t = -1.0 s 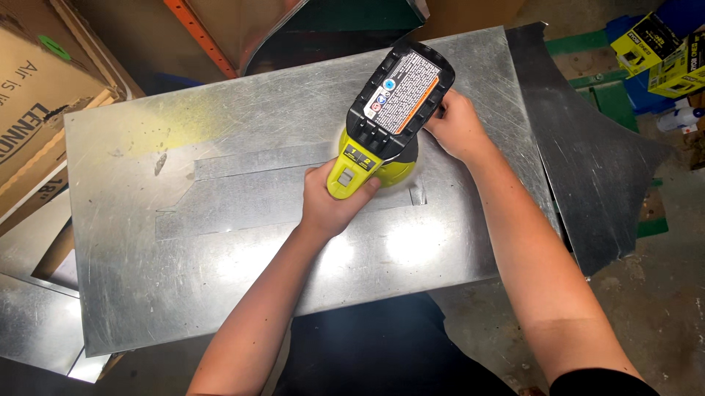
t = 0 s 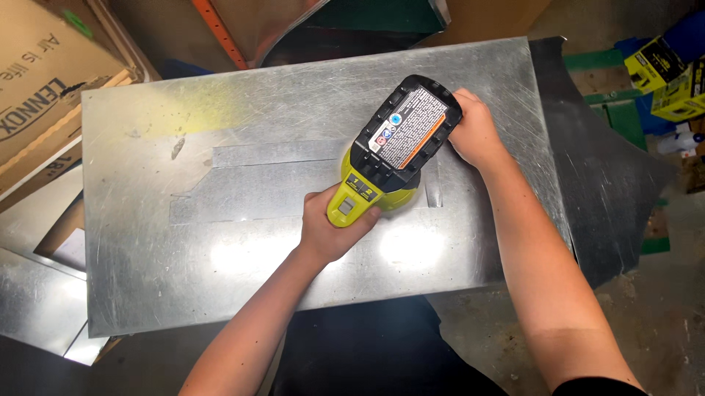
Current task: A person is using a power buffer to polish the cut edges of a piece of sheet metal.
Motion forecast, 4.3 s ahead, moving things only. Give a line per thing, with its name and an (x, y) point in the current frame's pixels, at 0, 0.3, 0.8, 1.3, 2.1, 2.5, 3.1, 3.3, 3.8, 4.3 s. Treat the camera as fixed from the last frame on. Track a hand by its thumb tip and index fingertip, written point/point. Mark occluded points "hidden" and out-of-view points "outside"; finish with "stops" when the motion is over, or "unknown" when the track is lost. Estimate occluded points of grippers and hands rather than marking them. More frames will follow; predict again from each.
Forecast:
green and black power buffer: (389, 154) (350, 159) (290, 164) (233, 176) (190, 176) (239, 166) (317, 150) (335, 144) (370, 137) (404, 157)
left hand: (377, 205)/(364, 211) (341, 211)/(328, 218) (289, 215)/(275, 229) (238, 228)/(223, 247) (203, 230)/(192, 250) (246, 220)/(228, 235) (297, 208)/(295, 217) (304, 198)/(312, 216) (338, 185)/(342, 213) (365, 199)/(370, 215)
right hand: (434, 118)/(438, 113) (426, 119)/(429, 109) (422, 120)/(425, 107) (422, 118)/(425, 106) (422, 118)/(425, 106) (421, 118)/(424, 105) (423, 118)/(425, 105) (422, 117)/(426, 104) (427, 118)/(436, 113) (436, 118)/(446, 115)

